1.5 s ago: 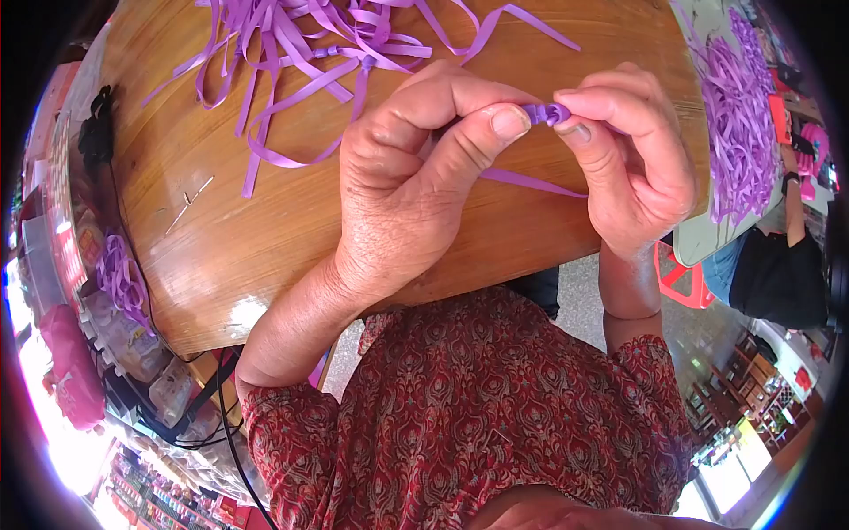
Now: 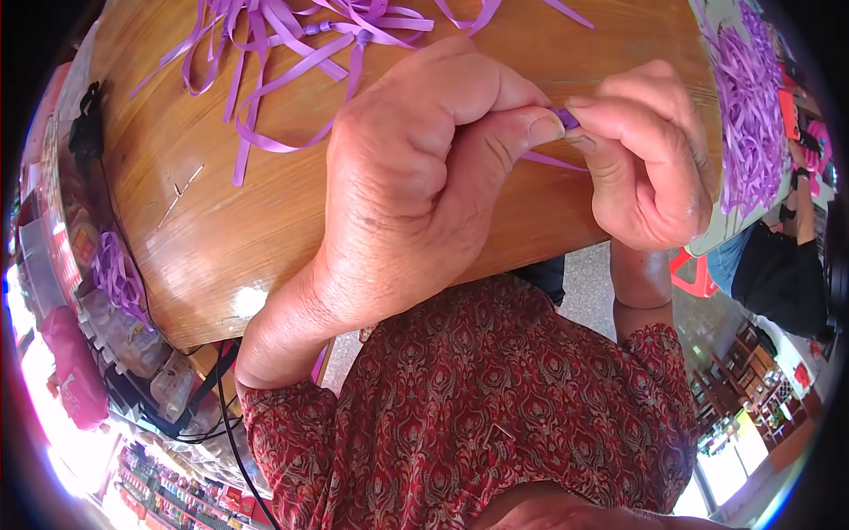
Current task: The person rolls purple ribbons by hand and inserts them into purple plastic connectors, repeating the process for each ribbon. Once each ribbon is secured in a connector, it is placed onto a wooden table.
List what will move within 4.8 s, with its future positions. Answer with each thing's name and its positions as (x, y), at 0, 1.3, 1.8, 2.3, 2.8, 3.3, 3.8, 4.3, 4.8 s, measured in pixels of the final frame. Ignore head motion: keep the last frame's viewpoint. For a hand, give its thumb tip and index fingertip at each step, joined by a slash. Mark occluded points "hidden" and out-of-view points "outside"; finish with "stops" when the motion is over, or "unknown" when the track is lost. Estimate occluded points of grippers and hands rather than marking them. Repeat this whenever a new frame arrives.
purple ribbon with connector: (565, 121) (567, 126) (575, 146) (576, 153) (575, 141) (567, 150) (583, 220) (556, 119) (628, 58)
left hand: (525, 116)/(530, 107) (530, 132)/(533, 99) (549, 155)/(542, 117) (560, 169)/(552, 131) (546, 151)/(546, 122) (546, 153)/(541, 119) (519, 228)/(559, 189) (549, 154)/(543, 101) (429, 81)/(431, 31)
right hand: (570, 114)/(584, 98) (576, 141)/(587, 103) (595, 150)/(598, 115) (591, 160)/(591, 123) (565, 169)/(579, 84) (562, 169)/(578, 107) (576, 276)/(581, 214) (609, 108)/(571, 168) (728, 89)/(701, 97)

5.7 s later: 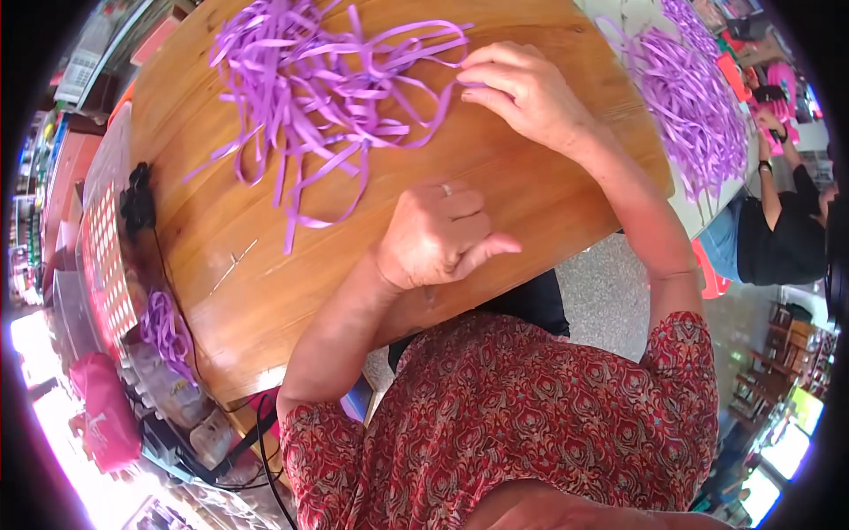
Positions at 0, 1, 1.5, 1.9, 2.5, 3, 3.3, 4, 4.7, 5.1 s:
purple ribbon with connector: (440, 103) (540, 132) (513, 73) (507, 83) (510, 104) (405, 123) (403, 126) (394, 120) (407, 120) (404, 119)
left hand: (508, 244)/(468, 237) (478, 160)/(471, 144) (319, 97)/(310, 84) (384, 98)/(367, 60) (452, 118)/(452, 120) (515, 123)/(507, 94) (503, 141)/(497, 137) (495, 130)/(495, 122) (476, 129)/(476, 119) (481, 117)/(481, 113)
right hand: (473, 96)/(471, 78) (650, 120)/(643, 114) (629, 54)/(617, 39) (610, 83)/(598, 66) (581, 104)/(568, 85) (531, 129)/(524, 116) (533, 135)/(515, 118) (518, 160)/(504, 153) (490, 135)/(479, 113) (487, 129)/(486, 104)

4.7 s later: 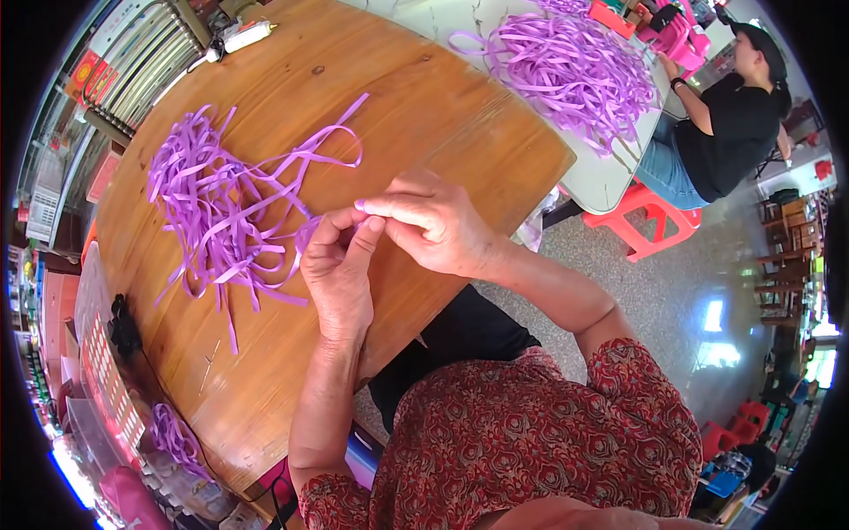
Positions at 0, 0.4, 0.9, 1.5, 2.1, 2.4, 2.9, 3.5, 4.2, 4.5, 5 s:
left hand: (372, 219)/(367, 211) (370, 208)/(370, 204) (366, 212)/(372, 208) (393, 218)/(393, 220) (384, 214)/(379, 210) (385, 216)/(378, 211) (369, 224)/(368, 208) (372, 224)/(373, 209) (389, 223)/(383, 210) (391, 223)/(386, 212) (394, 224)/(389, 214)
right hand: (387, 219)/(365, 207) (383, 215)/(371, 193) (394, 215)/(367, 204) (408, 214)/(393, 191) (398, 206)/(393, 198) (396, 209)/(387, 201) (390, 203)/(382, 199) (400, 214)/(387, 204) (410, 204)/(400, 190) (411, 213)/(396, 191) (410, 210)/(405, 201)

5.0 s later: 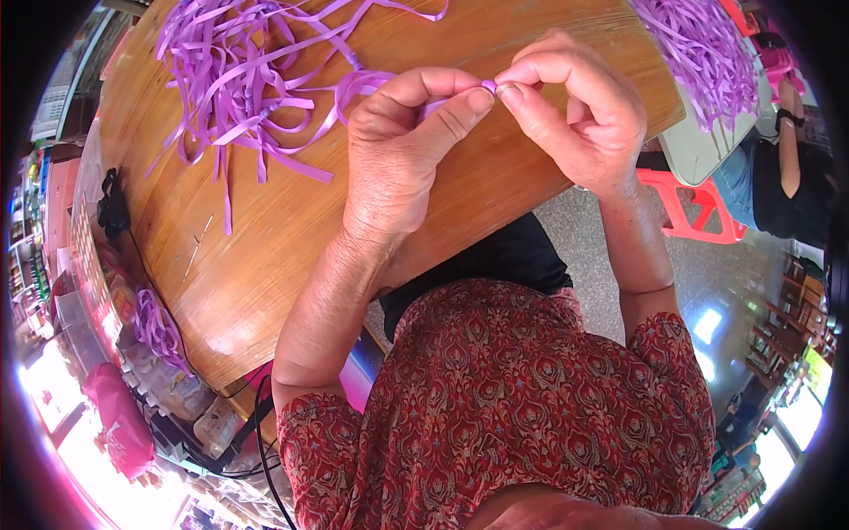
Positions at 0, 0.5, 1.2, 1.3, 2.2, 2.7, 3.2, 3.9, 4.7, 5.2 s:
purple ribbon with connector: (353, 87) (355, 85) (372, 99) (370, 99) (423, 116) (390, 139) (397, 93) (482, 77) (444, 101) (468, 89)
left hand: (480, 101)/(476, 85) (474, 99)/(471, 85) (511, 135)/(514, 127) (517, 138)/(519, 133) (489, 115)/(491, 105) (228, 136)/(248, 100) (154, 158)/(154, 138) (454, 91)/(451, 92) (483, 100)/(476, 88) (447, 87)/(445, 81)
right hand: (507, 90)/(508, 75) (503, 97)/(505, 65) (547, 135)/(545, 109) (557, 139)/(560, 116) (493, 125)/(482, 62) (484, 140)/(479, 128) (548, 80)/(526, 64) (545, 76)/(528, 56) (516, 90)/(513, 67) (502, 106)/(492, 80)

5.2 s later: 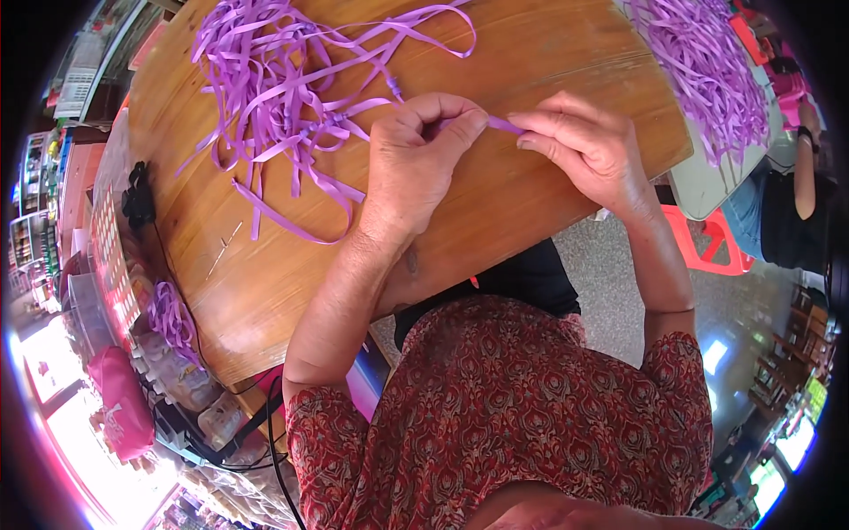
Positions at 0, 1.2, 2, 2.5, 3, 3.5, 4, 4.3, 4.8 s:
purple ribbon with connector: (499, 123) (494, 96) (494, 108) (485, 115) (491, 104) (527, 131) (495, 86) (483, 96) (485, 103)
left hand: (480, 120)/(478, 114) (486, 122)/(489, 104) (486, 118)/(487, 111) (483, 117)/(484, 113) (474, 118)/(471, 106) (494, 127)/(494, 119) (486, 113)/(485, 94) (490, 113)/(485, 106) (476, 107)/(479, 100)
right hand: (528, 140)/(520, 116) (514, 119)/(492, 94) (509, 125)/(491, 100) (517, 118)/(496, 108) (552, 91)/(533, 71) (566, 165)/(541, 158) (512, 109)/(487, 74) (511, 118)/(485, 94) (501, 118)/(479, 87)

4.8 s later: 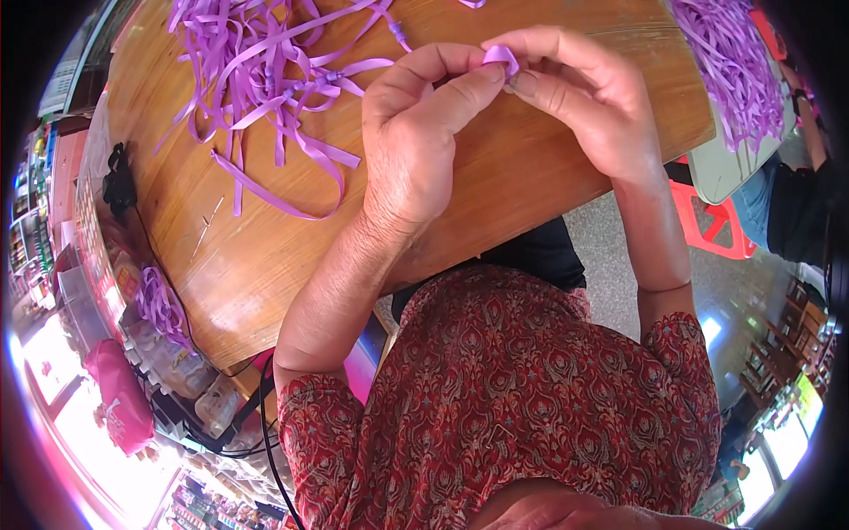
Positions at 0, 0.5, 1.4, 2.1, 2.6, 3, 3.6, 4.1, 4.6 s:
purple ribbon with connector: (500, 58) (504, 105) (493, 62) (495, 59) (495, 60) (487, 52) (515, 64) (511, 72) (521, 83)
left hand: (490, 62)/(492, 55) (508, 100)/(508, 91) (499, 72)/(489, 68) (474, 66)/(487, 53) (475, 64)/(489, 51) (470, 62)/(489, 54) (501, 82)/(497, 65) (494, 76)/(495, 65) (495, 92)/(493, 79)
right hand: (518, 76)/(493, 41) (538, 111)/(501, 72) (518, 70)/(517, 64) (518, 67)/(504, 43) (512, 79)/(502, 49) (512, 76)/(513, 58) (533, 63)/(533, 52) (515, 101)/(502, 40) (551, 94)/(553, 68)

